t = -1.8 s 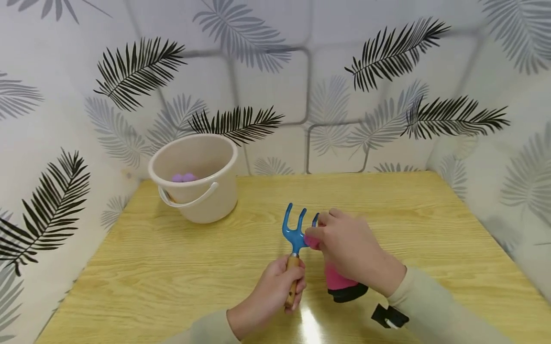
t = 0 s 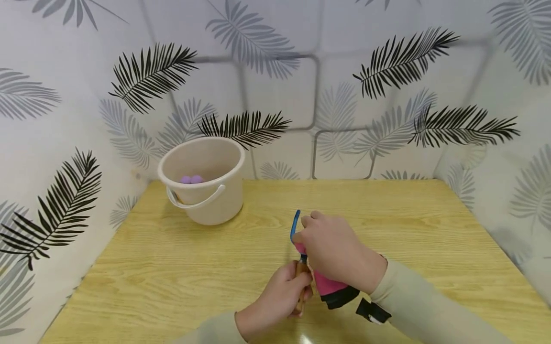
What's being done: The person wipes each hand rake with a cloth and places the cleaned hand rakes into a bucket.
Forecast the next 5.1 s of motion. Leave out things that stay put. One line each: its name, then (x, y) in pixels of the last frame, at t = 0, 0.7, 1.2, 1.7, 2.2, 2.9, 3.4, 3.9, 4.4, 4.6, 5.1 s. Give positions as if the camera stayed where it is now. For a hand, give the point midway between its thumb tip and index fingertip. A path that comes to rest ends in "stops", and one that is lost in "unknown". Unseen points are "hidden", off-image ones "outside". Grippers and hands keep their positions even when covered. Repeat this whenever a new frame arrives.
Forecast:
blue hand rake with wooden handle: (303, 261) (302, 263) (301, 263) (304, 264) (305, 264) (312, 269) (308, 269) (305, 265) (307, 268) (307, 267) (313, 274)
pink cloth with black edge: (328, 280) (339, 279) (338, 288) (338, 277) (341, 282) (332, 277) (354, 281) (352, 287) (346, 279) (349, 283) (342, 273)
left hand: (310, 271) (309, 269) (310, 270) (310, 272) (312, 271) (321, 277) (316, 278) (315, 275) (316, 277) (315, 275) (320, 282)
right hand: (307, 242) (311, 244) (310, 253) (313, 239) (314, 244) (310, 239) (328, 245) (323, 248) (321, 235) stops

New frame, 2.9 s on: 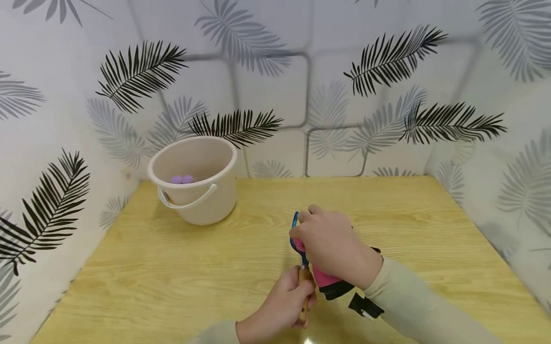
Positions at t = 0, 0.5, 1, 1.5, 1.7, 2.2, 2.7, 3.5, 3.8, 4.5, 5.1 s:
blue hand rake with wooden handle: (305, 267) (301, 267) (297, 264) (299, 266) (300, 265) (306, 272) (304, 271) (303, 269) (297, 265) (297, 265) (289, 253)
pink cloth with black edge: (325, 274) (346, 278) (344, 284) (338, 276) (341, 280) (334, 270) (323, 279) (330, 282) (332, 285) (337, 282) (345, 257)
left hand: (314, 275) (309, 276) (307, 273) (309, 275) (308, 273) (312, 279) (312, 281) (309, 276) (306, 272) (307, 272) (298, 254)
right hand: (302, 237) (320, 243) (315, 246) (313, 233) (313, 237) (313, 233) (302, 234) (307, 240) (304, 247) (310, 243) (316, 220)

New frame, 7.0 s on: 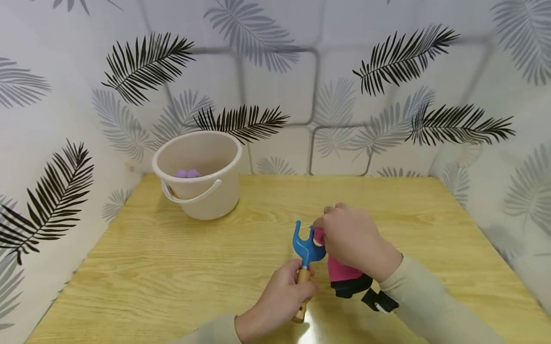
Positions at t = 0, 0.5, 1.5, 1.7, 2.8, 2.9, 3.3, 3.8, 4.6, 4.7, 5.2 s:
blue hand rake with wooden handle: (305, 269) (305, 267) (300, 259) (296, 254) (295, 250) (294, 251) (297, 264) (301, 267) (302, 262) (298, 258) (289, 248)
pink cloth with black edge: (342, 269) (328, 276) (324, 270) (329, 271) (331, 253) (329, 263) (323, 279) (315, 265) (331, 268) (332, 274) (314, 274)
left hand: (315, 271) (315, 271) (306, 260) (304, 257) (306, 256) (303, 257) (304, 270) (307, 273) (310, 266) (308, 265) (300, 253)
right hand: (319, 232) (306, 233) (298, 233) (300, 236) (309, 218) (301, 226) (297, 241) (291, 228) (304, 232) (301, 240) (292, 229)

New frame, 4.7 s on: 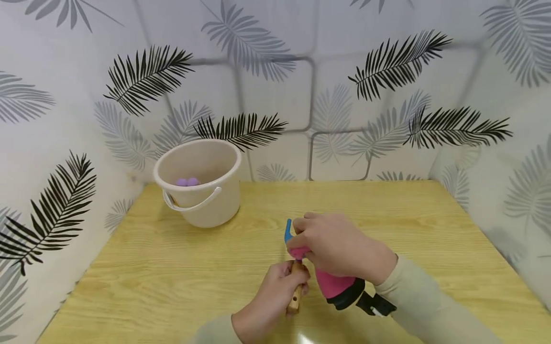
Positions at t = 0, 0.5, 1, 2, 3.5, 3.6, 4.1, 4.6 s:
blue hand rake with wooden handle: (298, 263) (288, 254) (299, 263) (294, 261) (208, 169) (200, 161) (201, 174) hidden
pink cloth with black edge: (331, 279) (314, 279) (329, 280) (331, 267) (339, 246) (340, 248) (350, 254) (352, 255)
left hand: (308, 270) (299, 258) (309, 269) (305, 266) (214, 178) (208, 170) (201, 176) (204, 180)
right hand: (300, 245) (291, 234) (298, 240) (306, 229) (322, 210) (321, 211) (328, 217) (330, 218)

